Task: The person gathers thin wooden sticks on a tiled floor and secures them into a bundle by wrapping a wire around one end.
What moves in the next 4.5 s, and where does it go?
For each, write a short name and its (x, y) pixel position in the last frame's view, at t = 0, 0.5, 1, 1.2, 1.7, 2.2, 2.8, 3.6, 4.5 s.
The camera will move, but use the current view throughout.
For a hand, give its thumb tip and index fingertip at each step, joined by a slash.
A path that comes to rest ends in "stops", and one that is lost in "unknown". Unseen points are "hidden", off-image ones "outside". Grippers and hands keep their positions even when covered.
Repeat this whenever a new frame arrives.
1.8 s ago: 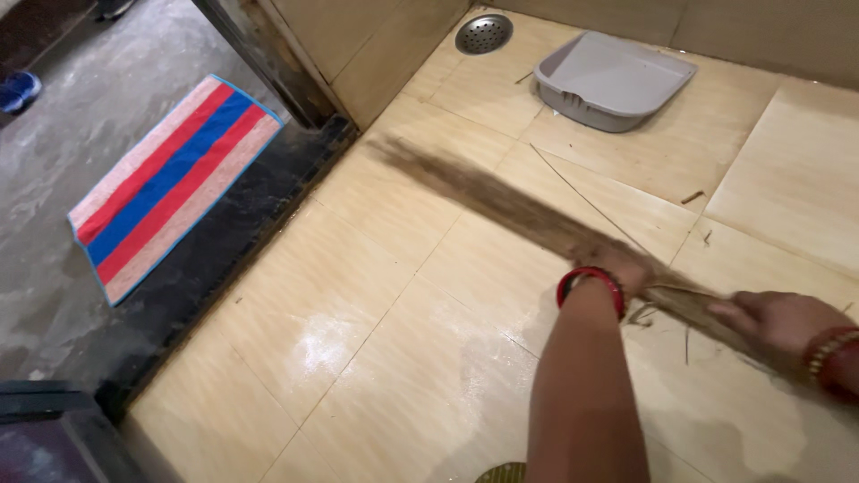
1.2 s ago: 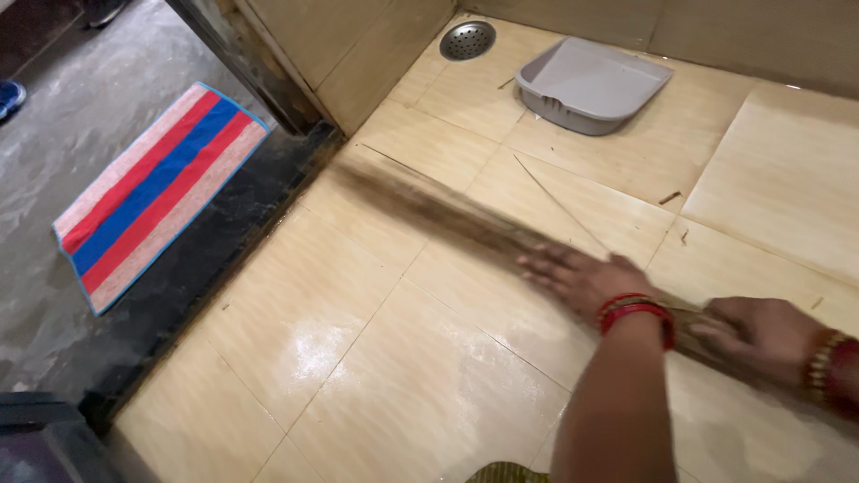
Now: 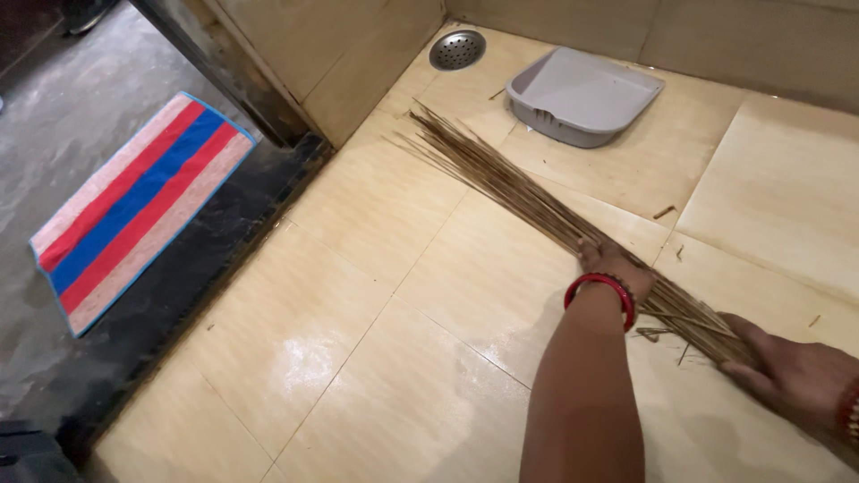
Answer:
bundle of thin wooden sticks (broom): (642, 286) (583, 329) (506, 352) (499, 339) (539, 292) (613, 267) (589, 305) (602, 248) (644, 243)
left hand: (658, 272)/(600, 238) (551, 266)/(480, 262) (488, 308)/(419, 307) (491, 295)/(423, 287) (533, 259)/(474, 237) (625, 248)/(564, 213) (569, 279)/(518, 258) (603, 237)/(554, 225) (636, 236)/(584, 219)
right hand: (724, 367)/(729, 316) (670, 377)/(649, 316) (590, 369)/(566, 324) (583, 360)/(566, 311) (626, 334)/(614, 283) (711, 343)/(714, 299) (674, 369)/(662, 322) (688, 296)/(677, 255) (698, 303)/(703, 241)

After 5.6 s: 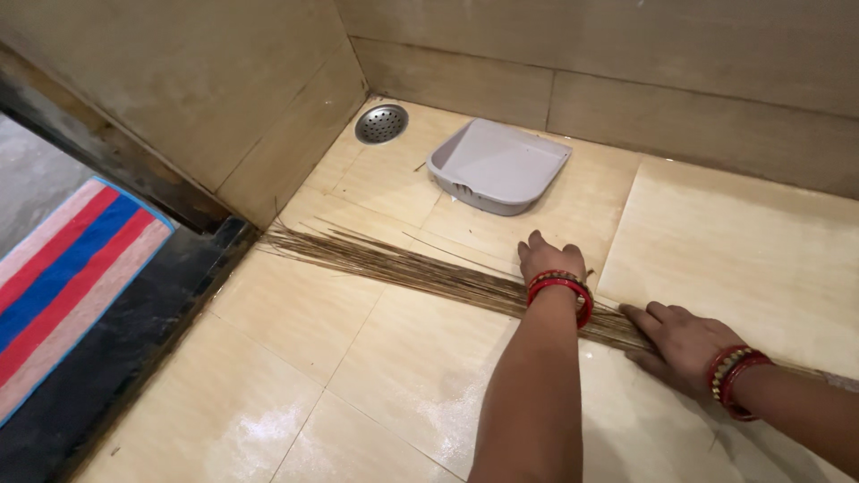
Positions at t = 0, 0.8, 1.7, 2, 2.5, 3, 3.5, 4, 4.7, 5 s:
bundle of thin wooden sticks (broom): (591, 318) (537, 289) stops
grey plastic dustpan: (498, 164) (498, 164) (498, 164) (498, 164) (510, 163) (509, 171) (506, 111) (505, 135) (509, 191) (461, 235)
left hand: (567, 246)/(533, 235) (560, 218)/(520, 215) (527, 201)/(508, 223) (518, 199)/(503, 220) (512, 199)/(502, 218) (520, 200)/(509, 221) (533, 182)/(512, 201) (556, 157)/(543, 173) (524, 208)/(509, 218) (474, 262)/(449, 287)
right hand: (630, 354)/(628, 307) (561, 235)/(576, 208) (535, 214)/(555, 190) (525, 209)/(554, 180) (526, 220)/(541, 197) (536, 209)/(544, 205) (560, 124)/(565, 141) (559, 149)/(565, 155) (533, 216)/(531, 203) (496, 279)/(489, 264)

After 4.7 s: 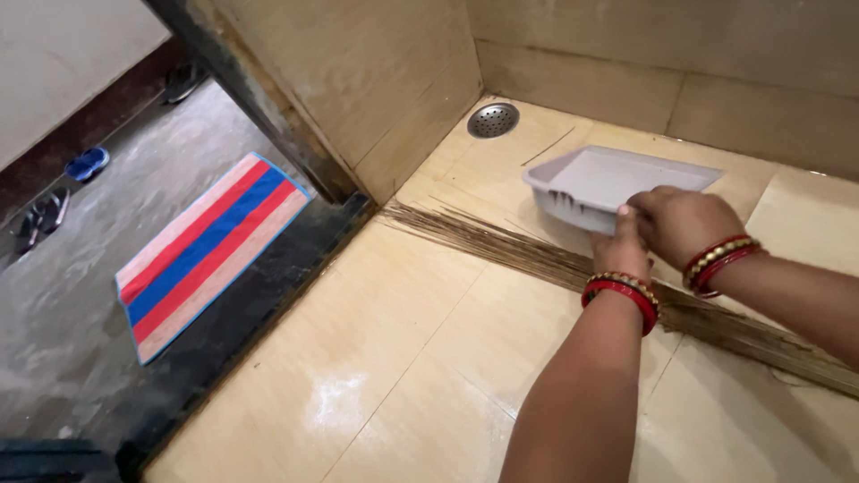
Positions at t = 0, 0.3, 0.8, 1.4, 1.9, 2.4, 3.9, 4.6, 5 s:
grey plastic dustpan: (615, 188) (561, 225) (501, 278) (469, 303) (453, 306) (424, 317) stops
left hand: (627, 207)/(608, 219) (568, 254)/(537, 277) (517, 308)/(490, 324) (481, 341)/(456, 354) (465, 350)/(450, 362) (445, 363)/(430, 374) (668, 290)/(640, 286) (828, 379)/(760, 333) (814, 378)/(753, 338)
right hand: (635, 216)/(634, 205) (589, 272)/(583, 258) (541, 325)/(532, 309) (513, 363)/(499, 334) (498, 369)/(476, 343) (478, 384)/(453, 358) (662, 302)/(641, 273) (808, 370)/(796, 323) (802, 375)/(800, 326)

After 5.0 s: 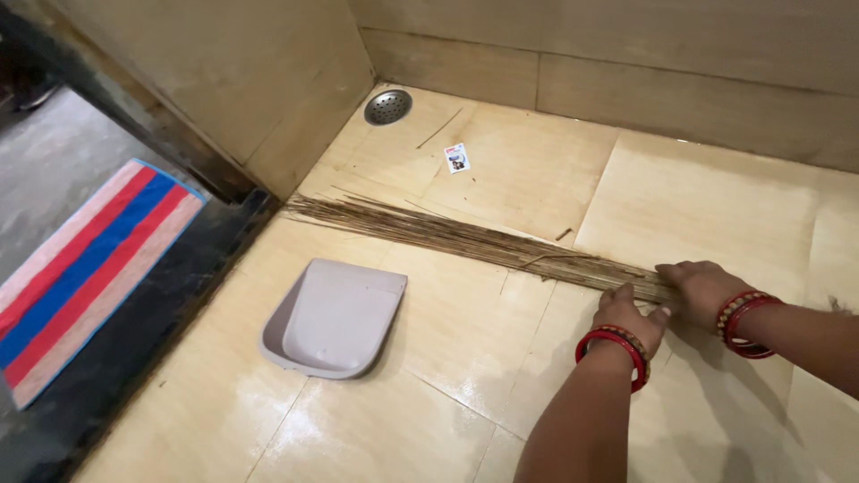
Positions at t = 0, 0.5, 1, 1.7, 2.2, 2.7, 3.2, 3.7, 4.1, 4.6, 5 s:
bundle of thin wooden sticks (broom): (577, 267) (577, 273) (590, 256) (600, 188) (554, 164) (520, 148) (478, 106) (470, 101) (490, 133) (476, 211) (479, 264)
left hand: (667, 310)/(626, 285) (658, 299)/(611, 278) (660, 282)/(615, 258) (652, 240)/(658, 249) (586, 208)/(583, 213) (546, 180)/(526, 178) (516, 167)/(452, 132) (471, 186)/(433, 111) (474, 250)/(451, 163) (462, 317)/(450, 247) (444, 374)/(449, 304)
right hand: (665, 309)/(661, 268) (677, 315)/(676, 289) (682, 314)/(703, 283) (667, 281)/(674, 276) (604, 239)/(604, 245) (564, 211)/(572, 171) (512, 193)/(522, 115) (461, 218)/(486, 113) (480, 205)/(517, 154) (455, 220)/(475, 239) (459, 277)/(467, 307)

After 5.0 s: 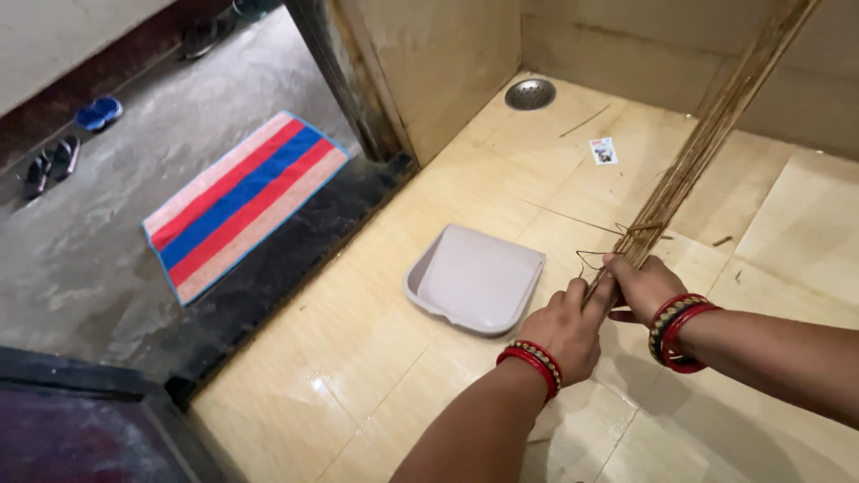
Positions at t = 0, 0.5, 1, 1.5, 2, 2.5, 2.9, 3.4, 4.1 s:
bundle of thin wooden sticks (broom): (639, 241) (648, 309) (658, 332) (647, 335) (662, 344) (706, 362) (696, 360) (669, 374) (569, 306)
left hand: (587, 339)/(604, 274) (579, 391)/(614, 335) (600, 384)/(647, 346) (573, 379)/(623, 344) (613, 388)/(654, 336) (667, 379)/(676, 363) (658, 376)/(680, 346) (609, 396)/(658, 363) (531, 344)/(551, 301)
right hand: (609, 253)/(606, 285) (617, 316)/(609, 343) (651, 323)/(646, 362) (691, 289)/(711, 309) (710, 309)/(716, 329) (738, 351)/(737, 359) (723, 354)/(731, 359) (701, 360)/(735, 367) (580, 288)/(582, 293)

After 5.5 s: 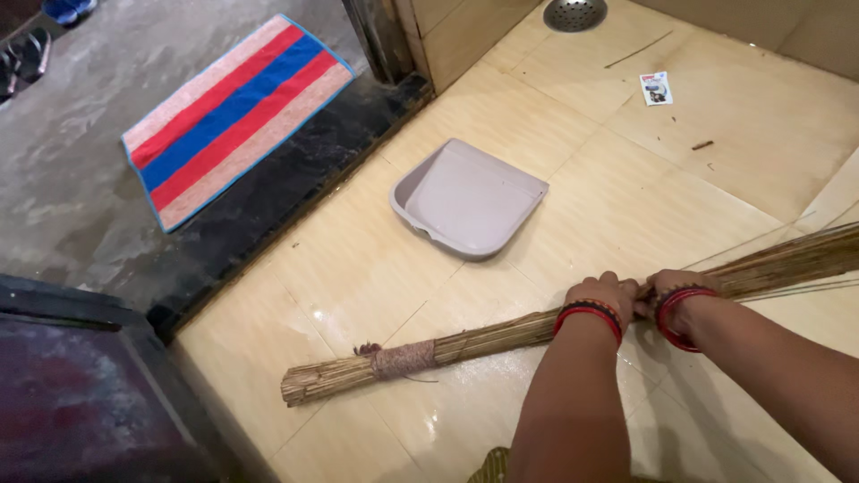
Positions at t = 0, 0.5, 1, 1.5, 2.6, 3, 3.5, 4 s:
bundle of thin wooden sticks (broom): (638, 302) (609, 251) (604, 253) (609, 298) (570, 256) (579, 282) (542, 223) (575, 260)
left hand: (620, 315)/(626, 286) (600, 267)/(598, 225) (578, 282)/(600, 239) (591, 321)/(607, 304) (543, 291)/(569, 260) (533, 329)/(576, 278) (510, 273)/(532, 221) (538, 306)/(574, 256)
right hand: (656, 279)/(656, 282) (632, 221)/(625, 232) (622, 235)/(707, 225) (658, 269)/(732, 260) (604, 224)/(652, 202) (604, 250)/(643, 249) (555, 199)/(578, 167) (600, 224)/(641, 198)

